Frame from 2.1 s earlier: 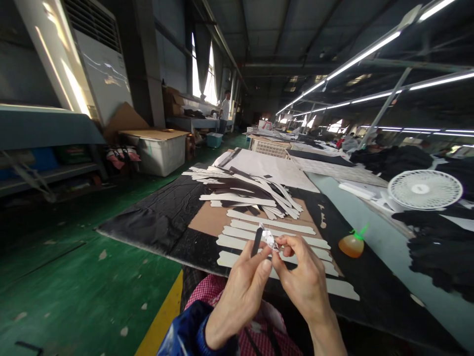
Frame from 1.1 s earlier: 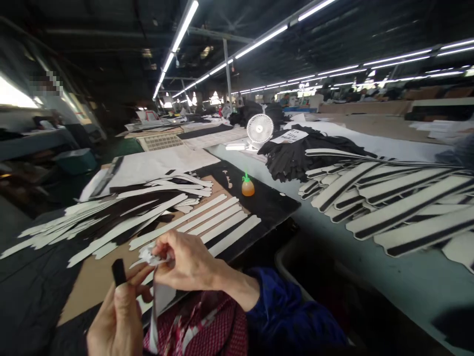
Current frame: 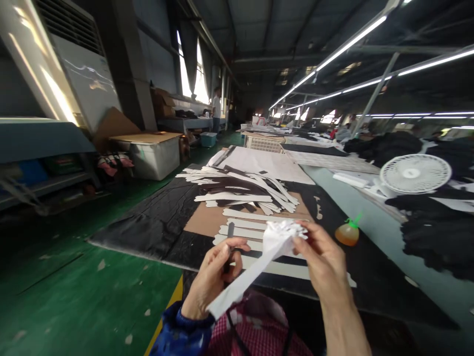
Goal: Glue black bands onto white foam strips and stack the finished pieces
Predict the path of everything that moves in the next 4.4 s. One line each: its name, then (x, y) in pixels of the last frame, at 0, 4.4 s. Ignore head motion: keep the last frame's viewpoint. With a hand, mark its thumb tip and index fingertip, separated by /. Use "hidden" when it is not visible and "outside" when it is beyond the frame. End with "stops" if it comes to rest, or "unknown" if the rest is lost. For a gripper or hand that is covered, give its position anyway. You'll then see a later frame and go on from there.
crumpled white backing paper: (276, 243) (342, 214)

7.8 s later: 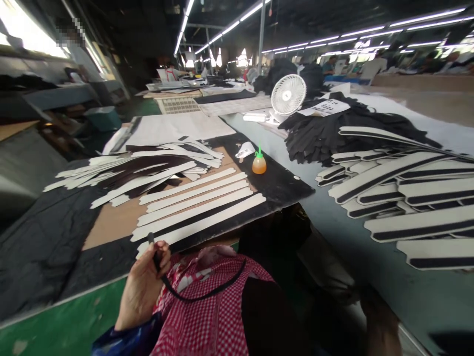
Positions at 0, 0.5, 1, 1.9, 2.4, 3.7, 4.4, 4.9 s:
black band: (193, 300) (198, 299) (180, 306) (170, 257) (157, 262) (144, 254) (141, 256) (140, 256)
left hand: (161, 246)/(162, 247) (161, 245)/(168, 244) (152, 243)/(175, 252) (142, 261)/(174, 264) (149, 256)/(156, 267) (139, 252)/(144, 250) (106, 258)/(119, 249) (123, 270)/(136, 256)

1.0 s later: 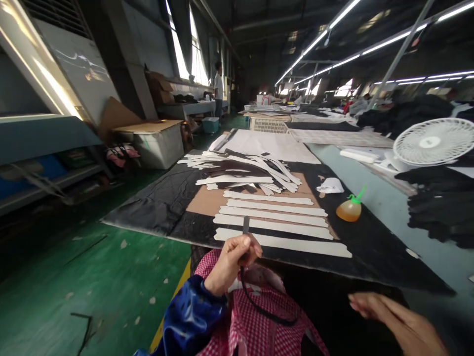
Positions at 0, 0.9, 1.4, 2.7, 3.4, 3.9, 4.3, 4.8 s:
black band: (259, 310) (256, 257) (237, 253) (218, 237) stops
left hand: (250, 238)/(259, 255) (244, 248)/(254, 265) (235, 245)/(234, 256) (215, 233)/(218, 234) (200, 224)/(208, 223) (205, 240)/(215, 235) (210, 236)/(215, 235) (210, 238)/(214, 236)
right hand: (353, 282)/(346, 282) (262, 254)/(262, 254) (241, 249)/(236, 246) (219, 236)/(218, 236) (220, 236)/(216, 237) stops

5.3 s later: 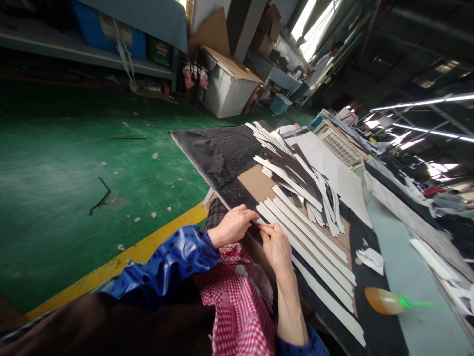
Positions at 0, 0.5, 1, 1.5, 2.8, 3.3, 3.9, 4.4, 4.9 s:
black band: (258, 226) (259, 227) (263, 229) (264, 232) (271, 237) (277, 243) stops
left hand: (249, 223)/(257, 222) (249, 223)/(257, 222) (250, 224)/(258, 221) (255, 247)/(265, 235) (253, 245)/(263, 237) (255, 245)/(262, 238) (265, 249)/(269, 240) stops
right hand: (263, 230)/(256, 225) (263, 231)/(258, 225) (265, 231)/(262, 223) (266, 230)/(261, 225) (274, 236)/(274, 233) (283, 243)/(277, 241) stops

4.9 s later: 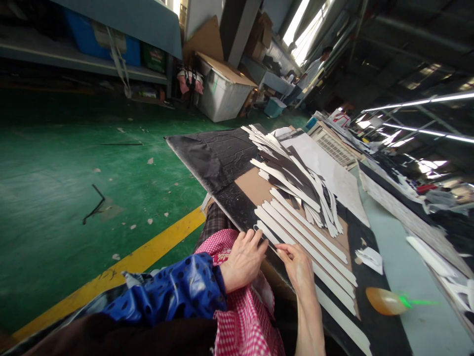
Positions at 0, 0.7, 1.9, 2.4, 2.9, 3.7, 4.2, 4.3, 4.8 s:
black band: (276, 249) (277, 250) (277, 257) (275, 255) (295, 269) (296, 275) (290, 274) (298, 278) (311, 288)
left hand: (264, 254)/(268, 243) (255, 250)/(268, 240) (245, 215)/(251, 215) (267, 247)/(271, 253) (268, 247)/(275, 252) (267, 248)/(275, 255) (279, 248)/(282, 250) (290, 266)/(296, 271) (290, 271)/(298, 280)
right hand: (280, 249)/(275, 248) (281, 250)/(275, 248) (279, 255)/(272, 249) (279, 256)/(271, 253) (303, 270)/(296, 270) (303, 280)/(297, 279) (301, 280)/(295, 279) (301, 279)/(294, 278) (328, 296)/(326, 299)

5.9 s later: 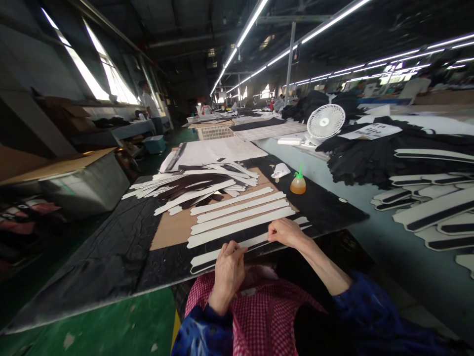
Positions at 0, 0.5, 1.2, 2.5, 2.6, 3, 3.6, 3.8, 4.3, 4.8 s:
black band: (258, 245) (258, 246) (256, 249) (261, 242) (259, 245) (249, 255) stops
left hand: (240, 251)/(249, 249) (241, 253)/(250, 249) (257, 244)/(264, 239) (256, 242)/(265, 235) (257, 234)/(265, 234) (275, 238)/(284, 237) (274, 238)/(286, 235) stops
right hand: (273, 239)/(271, 241) (272, 239)/(271, 240) (264, 241)/(265, 237) (288, 234)/(288, 233) (289, 233)/(287, 233) (288, 233)/(288, 233) (286, 231)/(284, 220) (295, 222)/(293, 219) (301, 221)/(299, 221) (301, 222)/(298, 219)

